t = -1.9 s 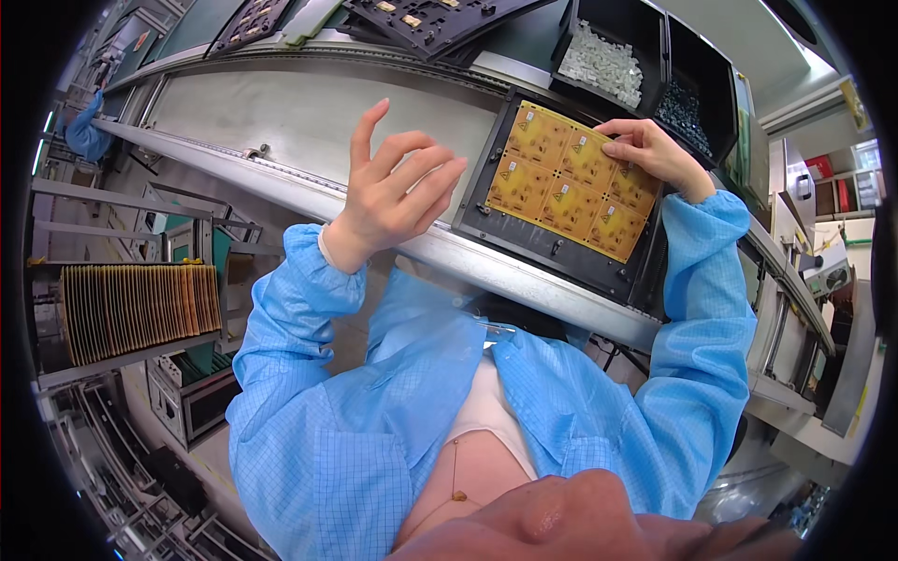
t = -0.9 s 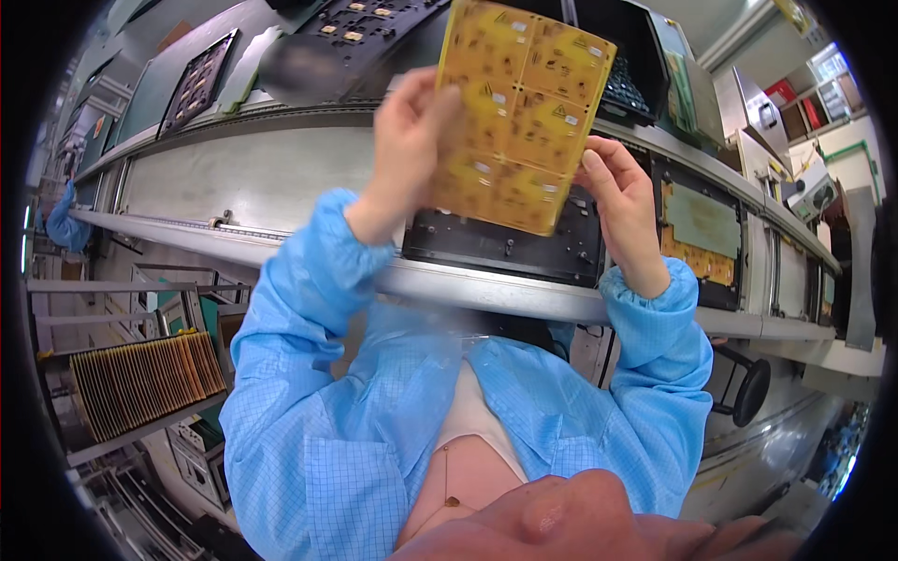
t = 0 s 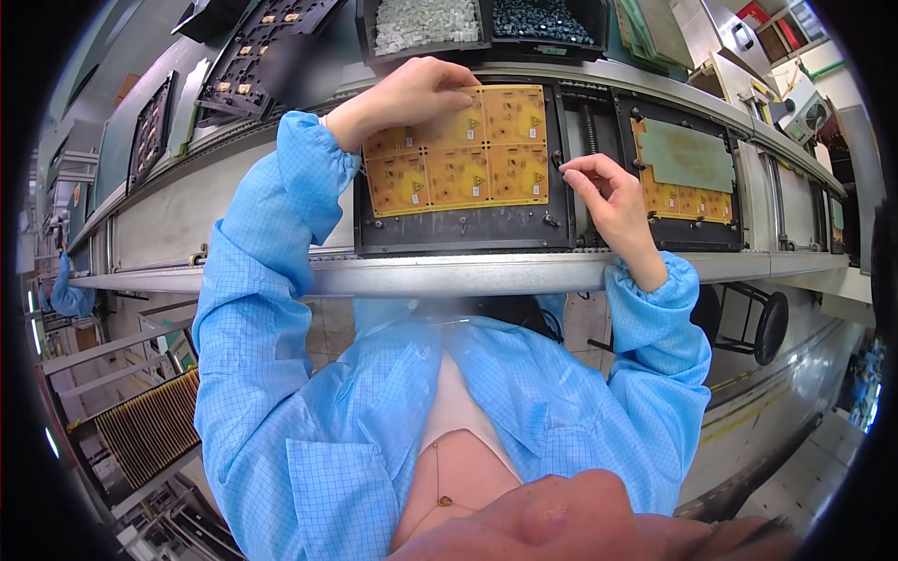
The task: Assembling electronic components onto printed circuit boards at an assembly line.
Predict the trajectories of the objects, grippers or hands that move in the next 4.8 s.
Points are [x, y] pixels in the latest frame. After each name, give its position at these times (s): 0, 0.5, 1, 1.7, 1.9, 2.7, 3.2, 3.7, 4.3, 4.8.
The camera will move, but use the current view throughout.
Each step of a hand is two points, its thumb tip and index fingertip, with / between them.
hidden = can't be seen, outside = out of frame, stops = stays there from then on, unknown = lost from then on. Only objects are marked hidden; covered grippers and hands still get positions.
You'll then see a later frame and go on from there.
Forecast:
yellow circuit board panel: [456, 150] [467, 158] [457, 163] [457, 163] [457, 163] [457, 163] [457, 163] [457, 163] [457, 163] [418, 174]
black board carrier tray: [463, 168] [463, 168] [463, 168] [463, 168] [463, 168] [463, 168] [463, 168] [463, 168] [482, 170] [417, 186]
left hand: [469, 100]/[473, 88] [477, 129]/[485, 101] [393, 214]/[385, 199] [382, 226]/[384, 218] [409, 216]/[410, 201] [497, 216]/[472, 211] [413, 185]/[398, 174] [405, 118]/[400, 113] [406, 101]/[402, 100] [458, 26]/[454, 24]
right hand: [571, 174]/[567, 169] [568, 186]/[567, 171] [568, 239]/[568, 215] [581, 213]/[568, 203] [575, 207]/[567, 194] [560, 107]/[569, 107] [515, 104]/[520, 98] [518, 116]/[526, 114] [591, 125]/[593, 130] [519, 143]/[520, 139]

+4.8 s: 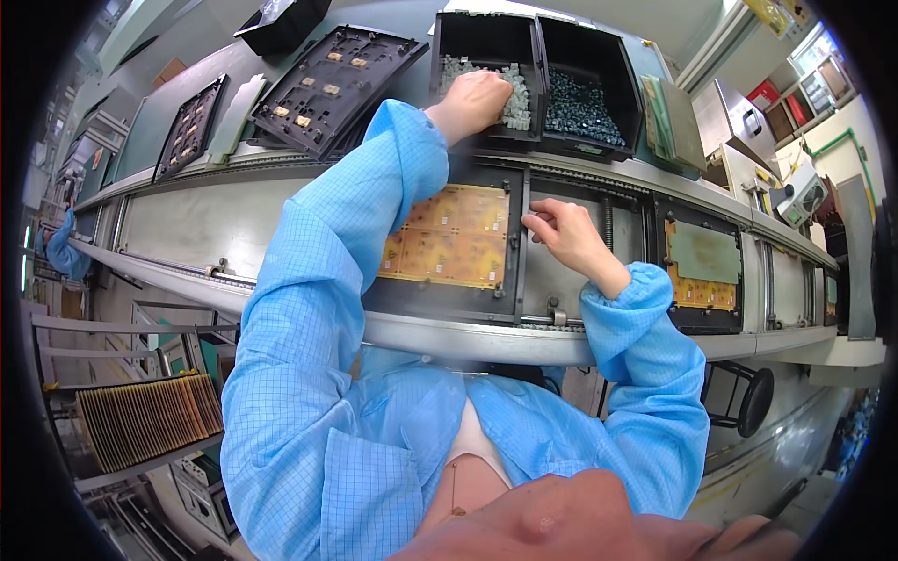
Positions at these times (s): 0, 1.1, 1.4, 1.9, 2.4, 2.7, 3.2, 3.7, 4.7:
small white connector: hidden hidden hidden [508, 176] [510, 184] [511, 189] [513, 197] stops
small dark capacitor: hidden hidden hidden hidden hidden hidden [551, 201] [545, 207] [531, 202]
left hand: [497, 103]/[494, 100] [498, 147]/[501, 143] [502, 160]/[506, 155] [496, 168]/[506, 162] [505, 177]/[507, 161] [500, 174]/[502, 158] [497, 113]/[492, 107] [496, 114]/[492, 106] [463, 182]/[463, 178]
right hand: [531, 217]/[533, 214] [559, 92]/[552, 88] [569, 97]/[563, 92] [567, 108]/[566, 102] [557, 166]/[556, 158] [553, 170]/[552, 161] [557, 194]/[547, 185] [554, 207]/[541, 201] [541, 202]/[538, 193]

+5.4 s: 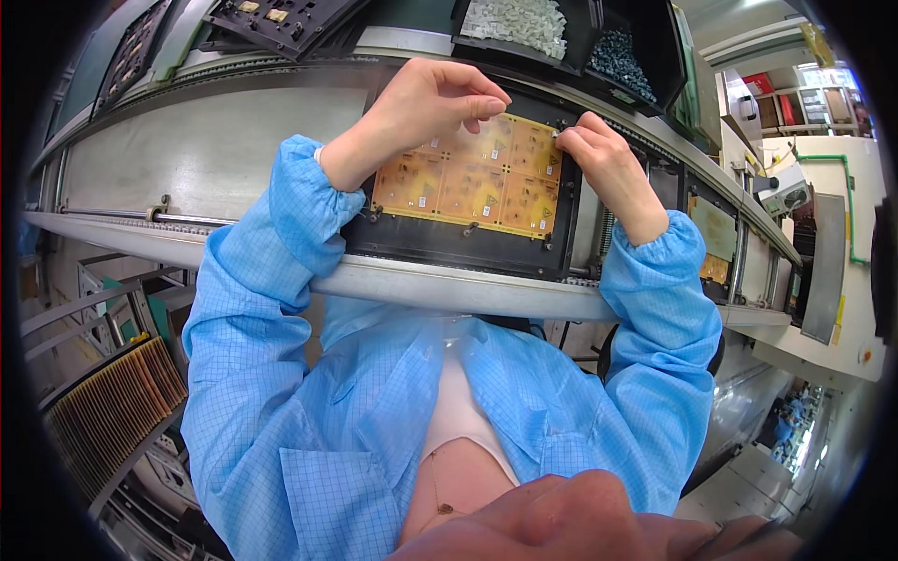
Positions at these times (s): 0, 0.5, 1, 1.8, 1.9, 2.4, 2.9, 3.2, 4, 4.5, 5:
small white connector: hidden hidden hidden hidden hidden hidden hidden hidden hidden [510, 152] [530, 156]
small dark capacitor: hidden hidden [574, 140] [557, 148] [555, 148] [547, 150] hidden hidden hidden [567, 143] [567, 143]
right hand: [576, 153]/[567, 143] [572, 151]/[570, 147] [579, 147]/[577, 139] [583, 152]/[581, 145] [583, 152]/[582, 145] [589, 152]/[588, 147] [589, 149]/[594, 147] [590, 148]/[597, 147] [588, 151]/[597, 150] [585, 132]/[584, 140] [582, 3]/[584, 3]

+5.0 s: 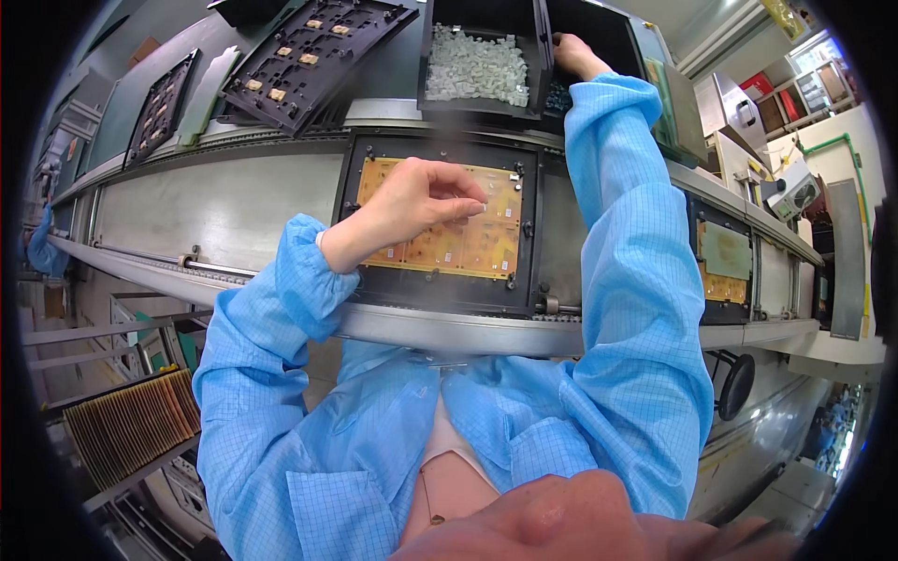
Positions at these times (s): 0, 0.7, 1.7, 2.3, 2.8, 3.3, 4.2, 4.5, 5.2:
small white connector: [484, 206] [505, 212] hidden [534, 234] stops
small dark capacitor: hidden hidden hidden [547, 217] [544, 229] [542, 234] stops
left hand: [477, 208]/[477, 204] [498, 211]/[495, 206] [502, 209]/[499, 200] [472, 64]/[476, 40] [474, 77]/[468, 74] [517, 83]/[516, 78] [463, 157]/[468, 149] [476, 182]/[478, 178] [489, 170]/[487, 167]
right hand: [544, 47]/[547, 46] [556, 57]/[557, 57] [556, 162]/[551, 154] [555, 218]/[543, 212] [553, 229]/[542, 221] [550, 237]/[550, 231] [569, 176]/[571, 175] [584, 60]/[586, 58] [567, 76]/[561, 70]

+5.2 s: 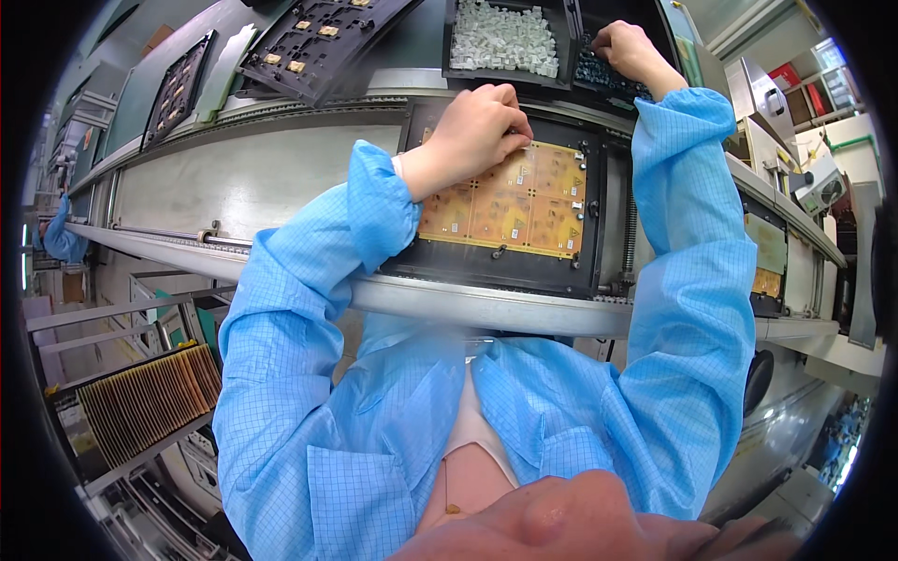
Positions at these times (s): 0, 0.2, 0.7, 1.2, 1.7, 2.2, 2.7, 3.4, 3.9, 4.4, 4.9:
small dark capacitor: hidden hidden hidden hidden hidden [559, 171] [532, 172] [535, 174] [538, 176] [554, 166] [554, 166]
left hand: [524, 141]/[523, 138] [524, 140]/[522, 139] [521, 140]/[517, 141] [521, 136]/[519, 135] [514, 54]/[508, 49] [527, 55]/[522, 46] [490, 128]/[491, 117] [495, 148]/[495, 141] [495, 151]/[498, 141] [506, 151]/[507, 147] [530, 179]/[536, 173]
right hand: [601, 48]/[595, 42] [601, 41]/[600, 34] [592, 52]/[600, 46] [596, 106]/[589, 96] [594, 147]/[584, 136] [574, 171]/[565, 159] [558, 167]/[553, 158] [567, 171]/[563, 162] [574, 171]/[565, 155] [629, 77]/[629, 62] [611, 51]/[615, 49]

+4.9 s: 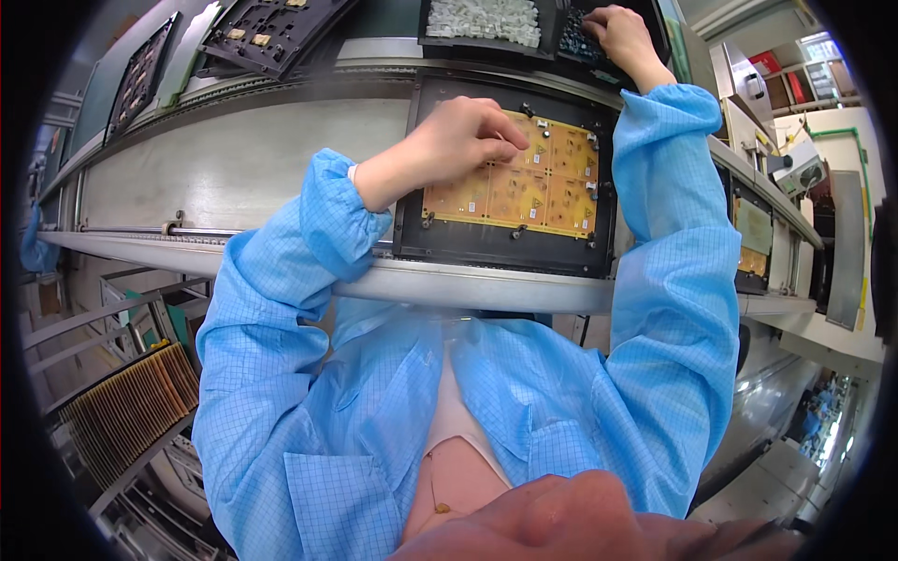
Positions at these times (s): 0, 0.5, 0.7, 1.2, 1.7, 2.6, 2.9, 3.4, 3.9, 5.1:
small white connector: hidden hidden [539, 156] [539, 165] [539, 175] stops
small dark capacitor: hidden hidden hidden hidden hidden [543, 176] [554, 184] [569, 188] stops
left hand: [513, 151]/[519, 146] [523, 154]/[528, 150] [523, 153]/[528, 147] [524, 154]/[526, 145] [452, 3]/outside [468, 14]/[464, 14] [489, 11]/[491, 11] [477, 20]/[483, 23] [501, 100]/[510, 91] [509, 107]/[516, 96]
right hand: [590, 25]/[594, 23] [575, 17]/[577, 14] [582, 50]/[582, 48] [576, 93]/[574, 86] [600, 157]/[585, 147] [560, 176]/[555, 166] [571, 187]/[566, 179] [574, 182]/[574, 173] [582, 13]/[594, 16] [573, 32]/[574, 23]

